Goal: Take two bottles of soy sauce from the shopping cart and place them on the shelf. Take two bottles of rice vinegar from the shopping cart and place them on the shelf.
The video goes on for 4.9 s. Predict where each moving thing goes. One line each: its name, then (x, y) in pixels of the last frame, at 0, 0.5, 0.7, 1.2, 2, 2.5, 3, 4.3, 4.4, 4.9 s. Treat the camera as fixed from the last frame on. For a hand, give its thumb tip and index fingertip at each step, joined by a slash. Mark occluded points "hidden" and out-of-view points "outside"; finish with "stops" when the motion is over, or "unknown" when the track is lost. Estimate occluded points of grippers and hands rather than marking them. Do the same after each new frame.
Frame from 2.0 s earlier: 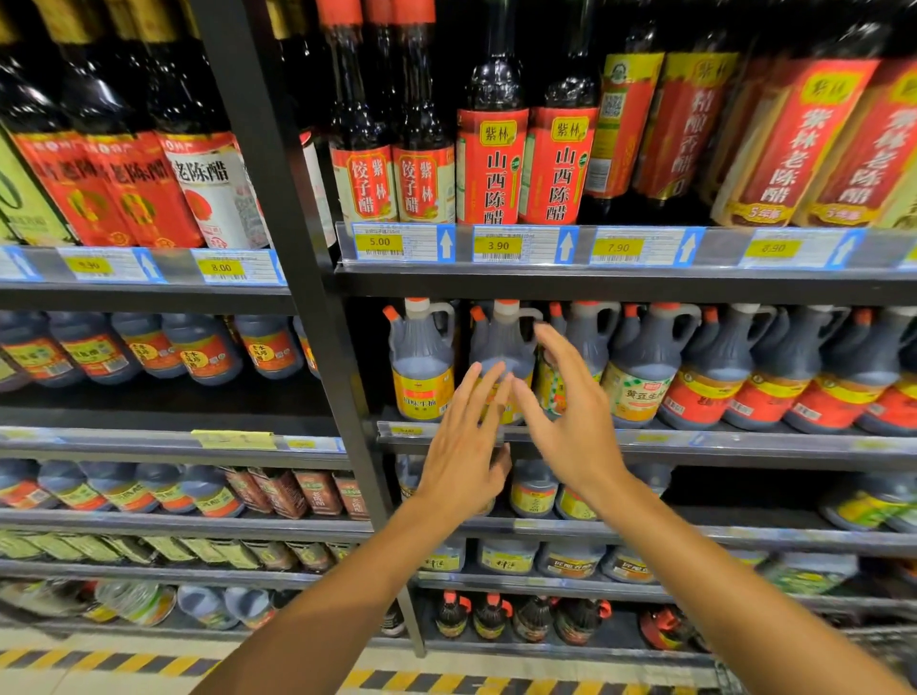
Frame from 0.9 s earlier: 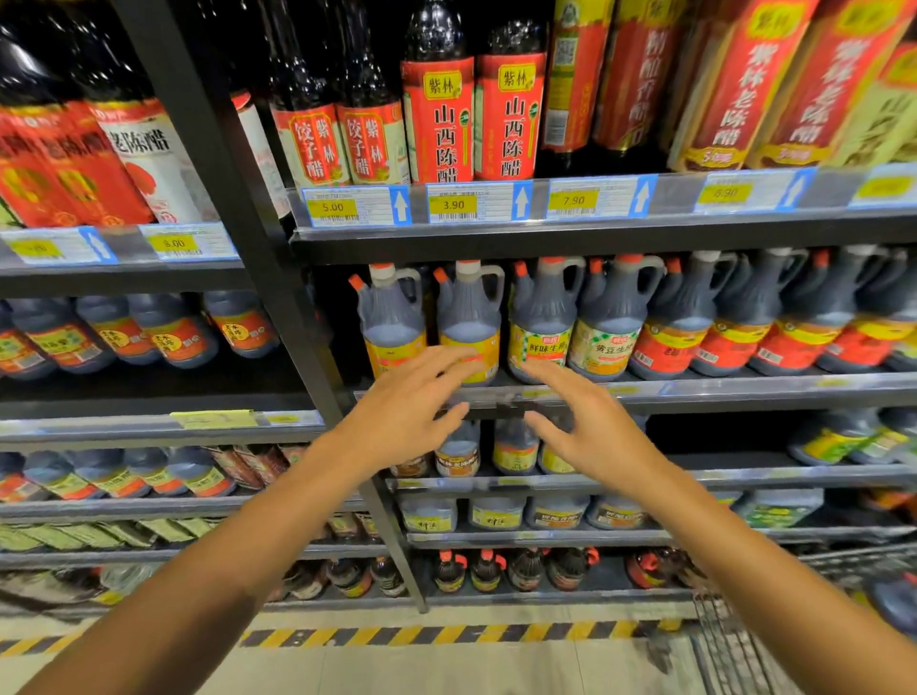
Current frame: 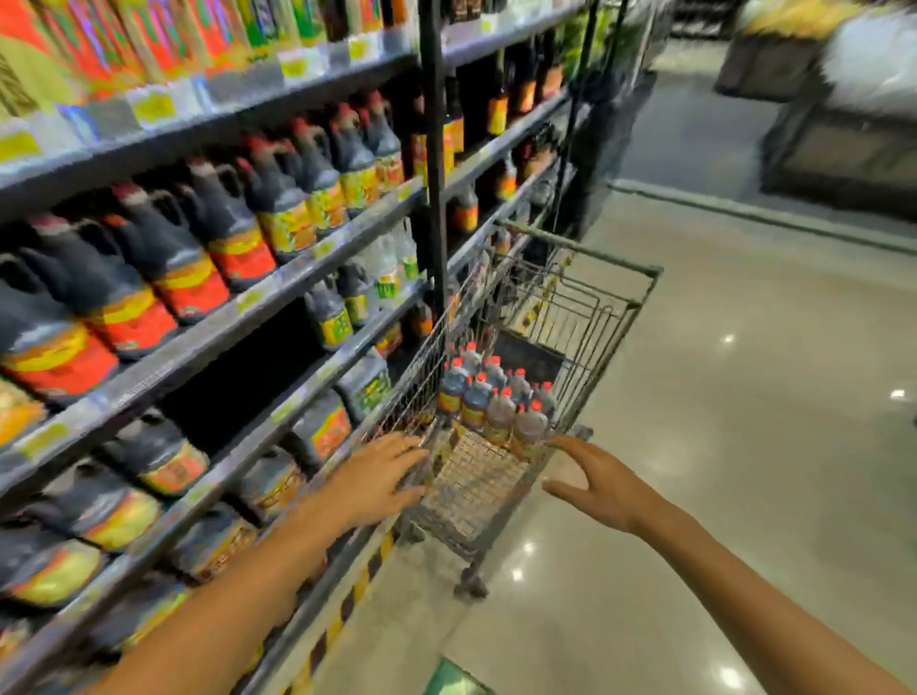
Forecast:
pale rice vinegar jug with yellow label: (499, 417) (499, 417) (499, 417) (499, 417) (489, 412) (469, 415) (464, 419) (413, 358) (410, 348) (385, 350)
pale rice vinegar jug with yellow label: (529, 430) (529, 430) (529, 430) (529, 430) (529, 430) (529, 430) (532, 428) (475, 346) (474, 338) (467, 325)
left hand: (433, 486)/(428, 446) (443, 429)/(441, 405) (448, 410)/(448, 392) (464, 430)/(462, 420) (485, 425)/(481, 404) (480, 415)/(466, 407) (472, 425)/(462, 408) (430, 353)/(411, 347) (422, 337)/(406, 336) (412, 340)/(381, 331)
right hand: (543, 486)/(543, 443) (533, 418)/(534, 394) (519, 402)/(523, 386) (508, 405)/(510, 391) (490, 385)/(496, 385) (504, 410)/(509, 406) (512, 429)/(541, 432) (465, 352)/(481, 343) (465, 344)/(479, 337) (457, 330)/(464, 317)

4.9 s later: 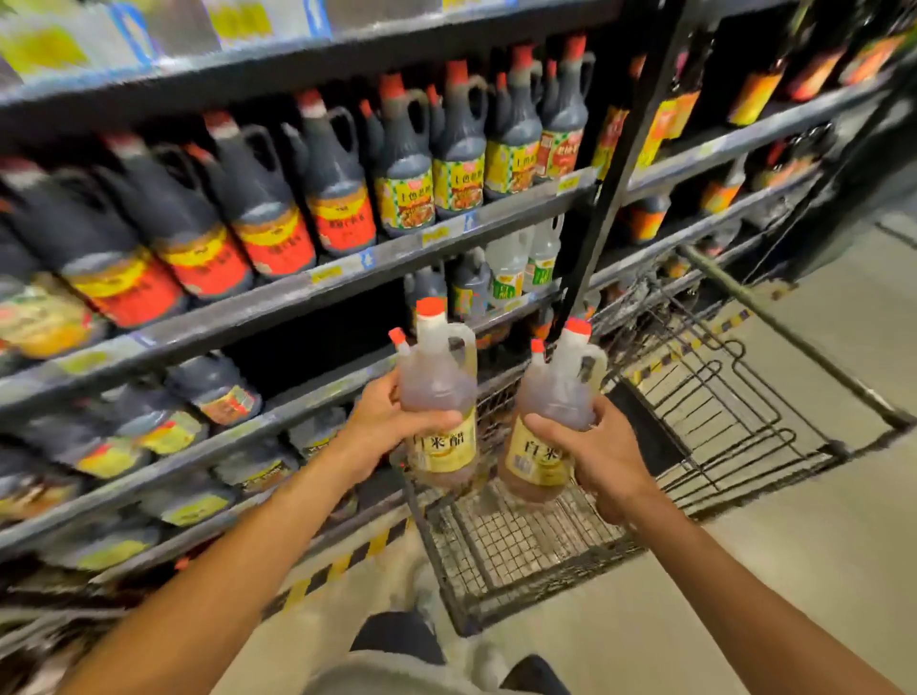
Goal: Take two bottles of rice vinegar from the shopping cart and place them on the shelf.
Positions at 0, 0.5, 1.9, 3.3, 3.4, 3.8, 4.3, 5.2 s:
pale rice vinegar jug with yellow label: (437, 400) (140, 638) hidden hidden hidden hidden hidden hidden
pale rice vinegar jug with yellow label: (552, 417) (336, 522) hidden hidden hidden hidden outside outside
left hand: (461, 423)/(440, 377) (196, 652)/(147, 575) unknown
right hand: (532, 423)/(556, 400) (316, 549)/(336, 480) unknown

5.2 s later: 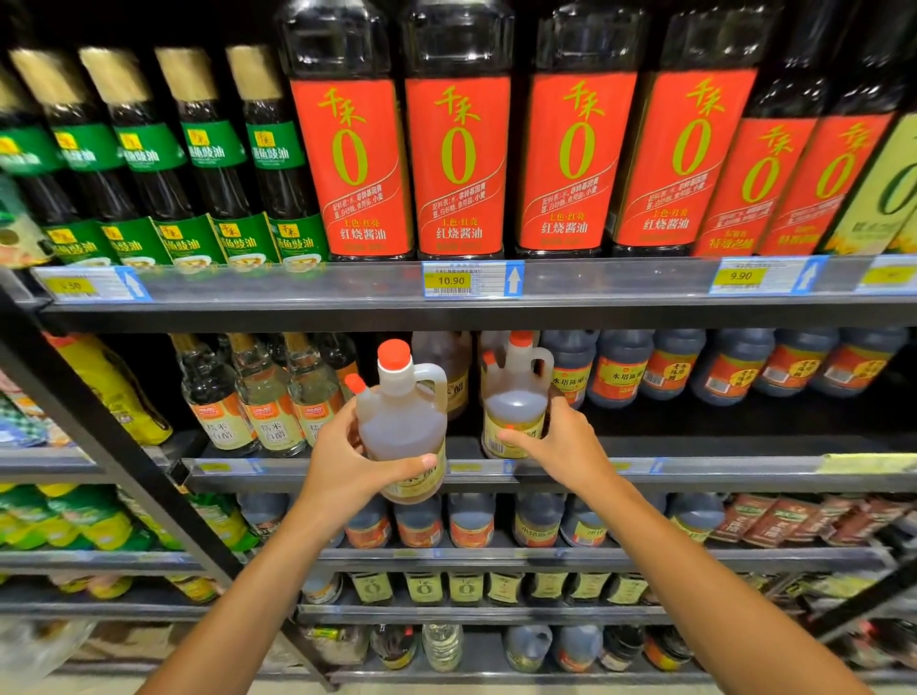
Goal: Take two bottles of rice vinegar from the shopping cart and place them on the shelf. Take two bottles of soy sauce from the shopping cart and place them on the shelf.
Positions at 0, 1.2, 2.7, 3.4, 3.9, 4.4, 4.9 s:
pale rice vinegar jug with yellow label: (401, 426) (430, 411) (441, 400) (445, 404) hidden hidden hidden
left hand: (433, 463)/(400, 399) (451, 448)/(423, 405) (456, 440)/(419, 410) (589, 617)/(582, 539) outside outside outside
right hand: (501, 433)/(540, 421) (462, 385)/(454, 366) (507, 437)/(547, 431) (737, 652)/(729, 572) outside unknown

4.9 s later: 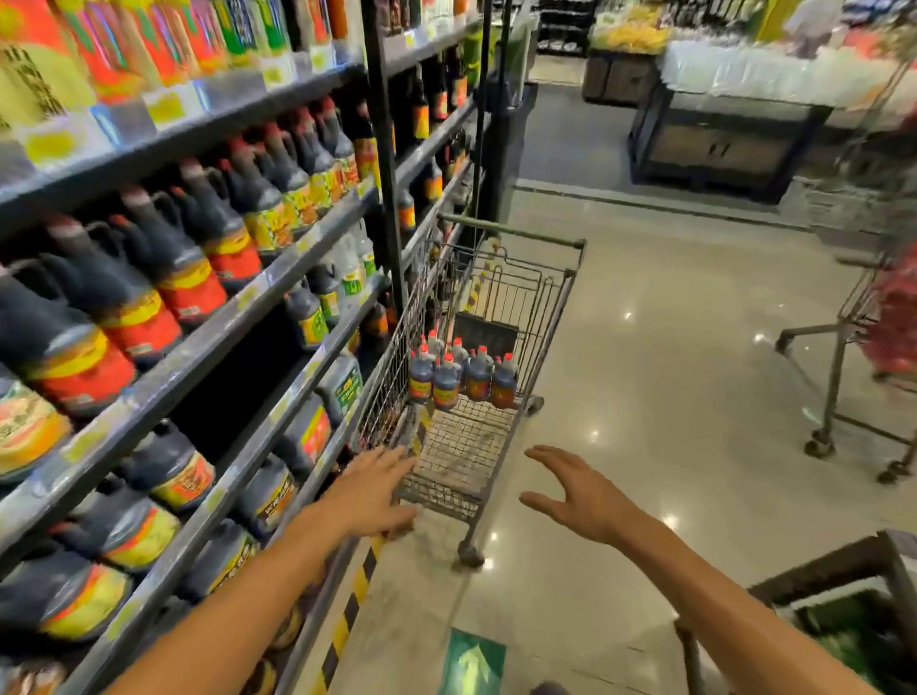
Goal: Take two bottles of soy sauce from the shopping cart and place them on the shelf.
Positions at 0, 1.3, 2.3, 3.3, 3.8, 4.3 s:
dark sauce jug with orange-yellow label: (446, 381) (446, 381) (447, 386) (413, 406) stops
left hand: (424, 506)/(415, 453) (432, 394)/(423, 385) (447, 388)/(431, 381) (422, 402)/(407, 389) (419, 408)/(405, 399) (423, 399)/(405, 396)
right hand: (522, 492)/(527, 447) (461, 391)/(462, 384) (445, 362)/(448, 367) (427, 379)/(439, 374) (416, 385)/(431, 373) (425, 389)/(434, 377)

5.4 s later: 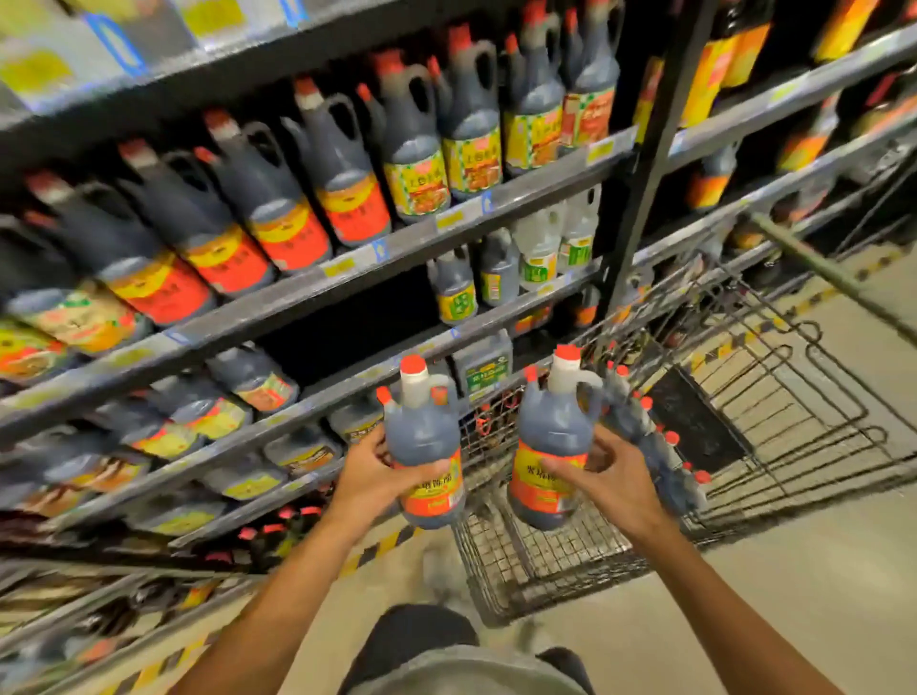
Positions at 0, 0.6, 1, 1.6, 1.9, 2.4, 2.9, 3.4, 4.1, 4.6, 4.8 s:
dark sauce jug with orange-yellow label: (424, 446) outside hidden outside outside outside outside outside outside outside outside
dark sauce jug with orange-yellow label: (552, 443) outside outside outside outside outside outside outside outside outside outside
left hand: (439, 473)/(417, 428) outside outside outside outside outside outside outside outside outside outside
right hand: (547, 471)/(555, 436) outside/(82, 668) outside outside outside outside outside outside outside outside outside

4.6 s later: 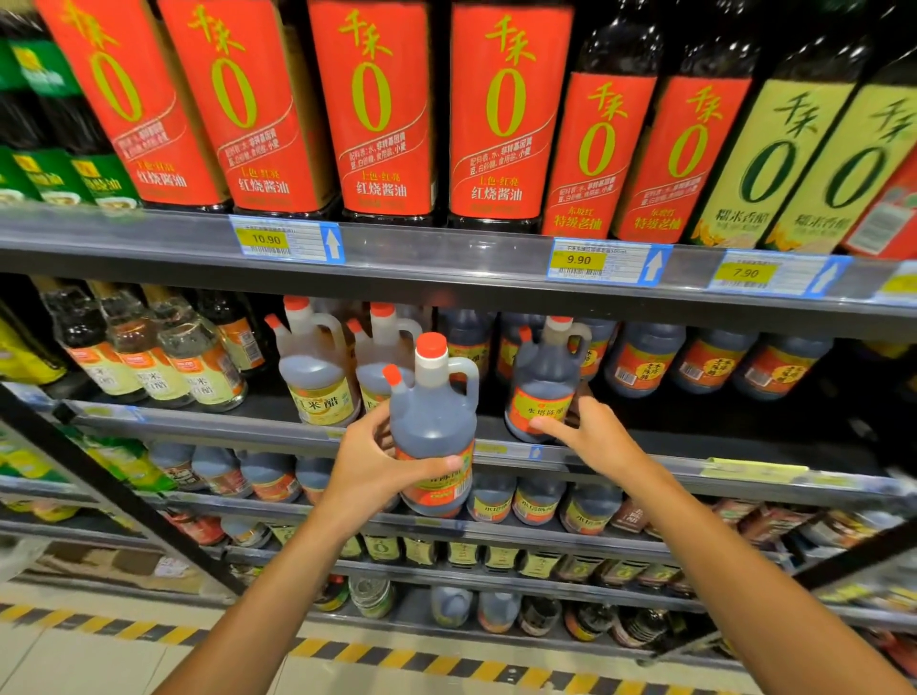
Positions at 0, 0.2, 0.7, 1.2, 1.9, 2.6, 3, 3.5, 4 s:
dark sauce jug with orange-yellow label: (433, 428) (428, 430) (464, 417) (471, 394) (478, 380) stops
left hand: (452, 467)/(426, 400) (452, 470)/(424, 403) (493, 460)/(461, 375) (492, 430)/(457, 384) (492, 406)/(459, 387) (495, 409)/(435, 384) (492, 409)/(432, 384) (488, 425)/(437, 389) (556, 561)/(552, 495)
right hand: (531, 423)/(552, 409) (564, 417)/(588, 400) (520, 405)/(508, 383) (504, 373)/(497, 361) (595, 398)/(603, 366) (527, 419)/(566, 381) (534, 425)/(562, 401) (537, 435)/(566, 395) (667, 574)/(661, 504)

